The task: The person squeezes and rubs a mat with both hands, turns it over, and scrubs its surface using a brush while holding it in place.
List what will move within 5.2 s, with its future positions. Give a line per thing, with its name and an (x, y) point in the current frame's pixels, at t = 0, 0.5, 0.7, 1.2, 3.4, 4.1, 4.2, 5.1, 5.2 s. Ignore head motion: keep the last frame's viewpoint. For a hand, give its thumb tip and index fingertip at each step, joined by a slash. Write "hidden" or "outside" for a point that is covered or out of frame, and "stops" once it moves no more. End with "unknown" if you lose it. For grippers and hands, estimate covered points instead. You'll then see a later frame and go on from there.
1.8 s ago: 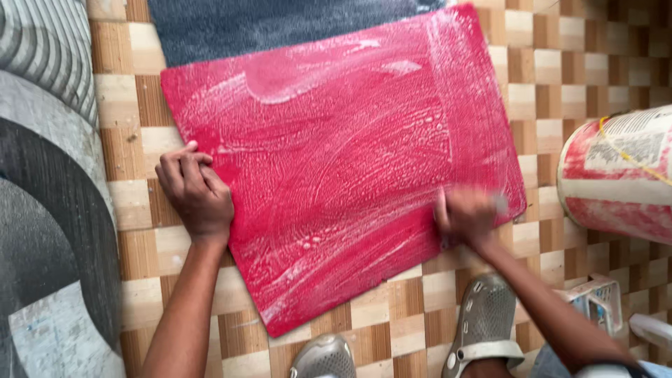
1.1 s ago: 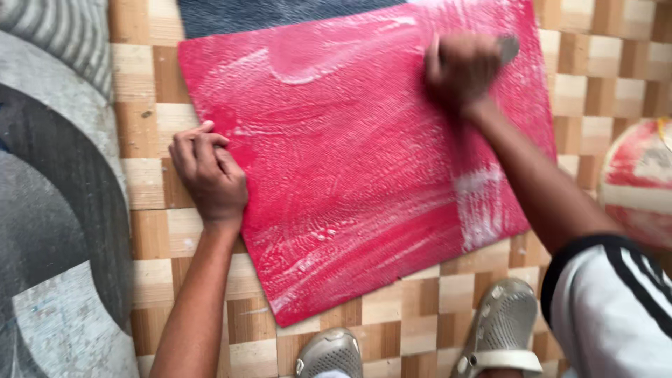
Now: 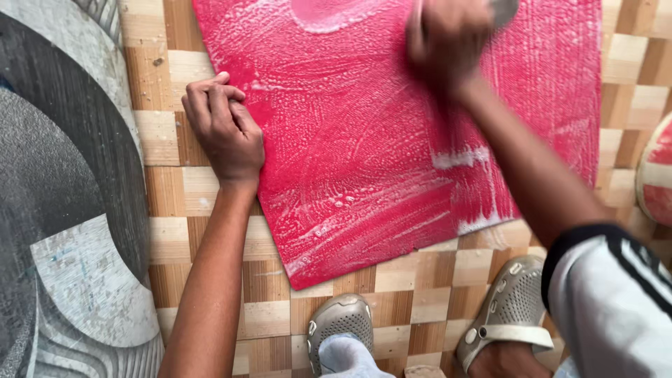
grey scrub brush with white bristles: (470, 16) (460, 246) (411, 83) (406, 51) outside (453, 115) (527, 116) (364, 242) (450, 224)
left hand: (228, 102)/(237, 98) (230, 100)/(235, 97) (228, 102)/(233, 99) (222, 100)/(231, 96) (181, 90)/(192, 74) (211, 82)/(209, 76) (212, 79)/(209, 74) (218, 77)/(217, 79) (219, 79)/(218, 80)
right hand: (420, 5)/(435, 23) (417, 229)/(427, 247) (378, 86)/(389, 105) (358, 60)/(371, 78) (236, 1)/(245, 2) (421, 96)/(427, 117) (516, 87)/(514, 107) (312, 250)/(322, 261) (404, 206)/(412, 222)

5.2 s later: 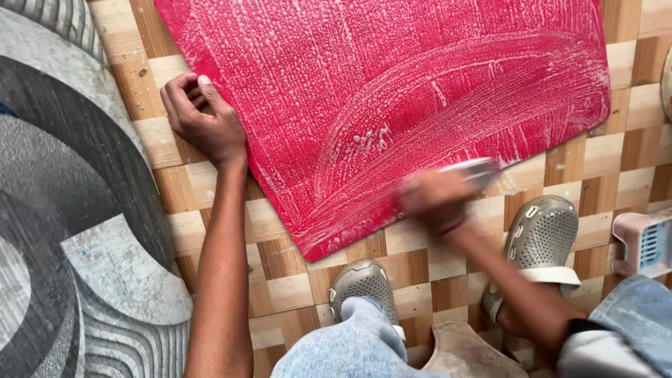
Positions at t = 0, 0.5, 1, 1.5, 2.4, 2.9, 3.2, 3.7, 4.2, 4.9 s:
grey scrub brush with white bristles: (460, 178) (488, 177) (325, 182) (614, 78) (568, 100) (303, 156) (367, 102) outside (236, 65) outside
left hand: (201, 78)/(202, 80) (205, 77)/(204, 80) (202, 77)/(203, 78) (206, 76)/(204, 79) (197, 75)/(196, 77) (195, 74)/(199, 75) (196, 69)/(202, 76) (197, 67)/(205, 78) (159, 75)/(190, 77) (172, 68)/(192, 75)
right hand: (410, 168)/(421, 183) (454, 146)/(467, 152) (298, 181)/(304, 177) (609, 60)/(623, 61) (569, 79)/(582, 85) (270, 140)/(287, 138) (355, 80)/(354, 92) outside (202, 30)/(219, 44) outside

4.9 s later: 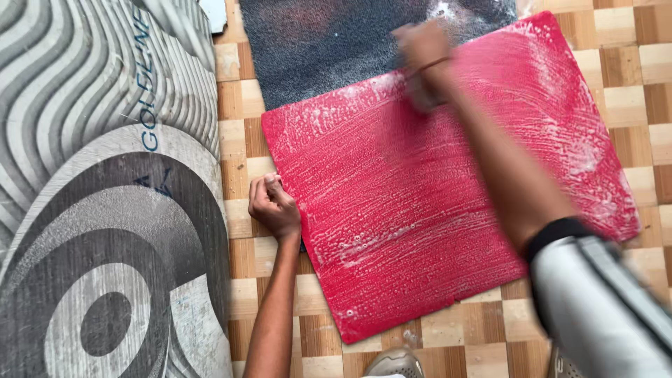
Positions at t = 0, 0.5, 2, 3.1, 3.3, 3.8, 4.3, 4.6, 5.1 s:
grey scrub brush with white bristles: (418, 71) (273, 132) (379, 159) (451, 126) (508, 253) (511, 98) (542, 126) (629, 262) (583, 72)
left hand: (266, 173)/(278, 177) (255, 176)/(268, 178) (269, 179)/(275, 190) (278, 178)/(279, 191) (279, 178)/(280, 190) (282, 180)/(284, 193) (280, 179)/(283, 192) (283, 175)/(283, 188) (285, 181)/(286, 192)
right hand: (412, 31)/(423, 41) (226, 154)/(239, 136) (332, 173)/(353, 168) (404, 125)/(421, 134) (461, 252)/(483, 267) (475, 110)/(488, 124) (501, 126)/(519, 139) (592, 242)/(608, 262) (569, 71)/(577, 84)

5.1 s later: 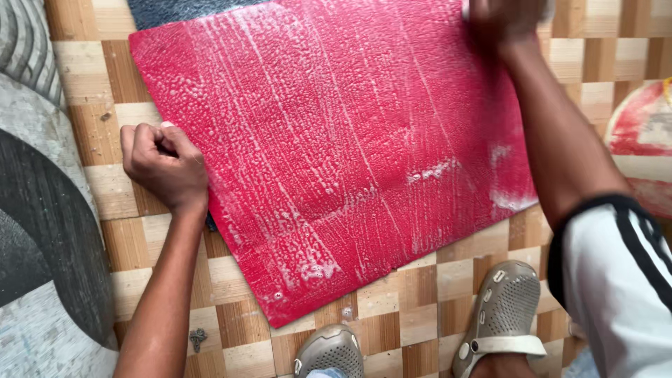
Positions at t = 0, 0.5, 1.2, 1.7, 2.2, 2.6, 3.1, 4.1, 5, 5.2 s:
grey scrub brush with white bristles: (508, 8) (522, 79) (540, 166) (242, 324) (548, 151) (437, 142) (305, 155) (150, 133) (542, 40) (536, 127)
left hand: (163, 130)/(168, 146) (168, 124)/(171, 141) (165, 120)/(167, 140) (157, 126)/(164, 145) (163, 125)/(166, 146) (157, 123)/(161, 143) (152, 118)/(155, 141) (114, 124)/(128, 135) (153, 113)/(148, 126) (155, 106)/(148, 125)

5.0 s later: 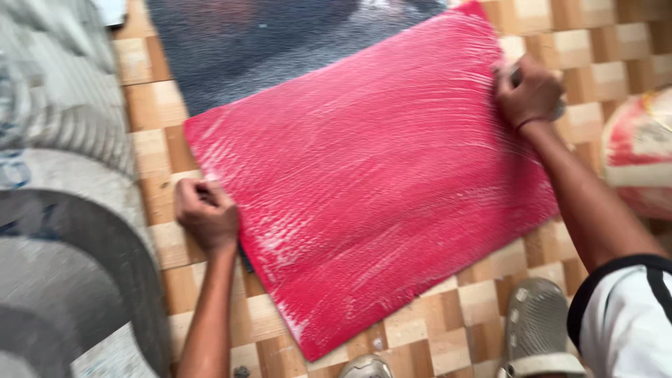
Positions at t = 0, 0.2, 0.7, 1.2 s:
grey scrub brush with white bristles: (528, 89) (535, 163) (522, 130) (460, 29)
right hand: (502, 72)/(518, 84) (499, 155)/(516, 173) (490, 118)/(512, 138) (428, 30)/(437, 43)

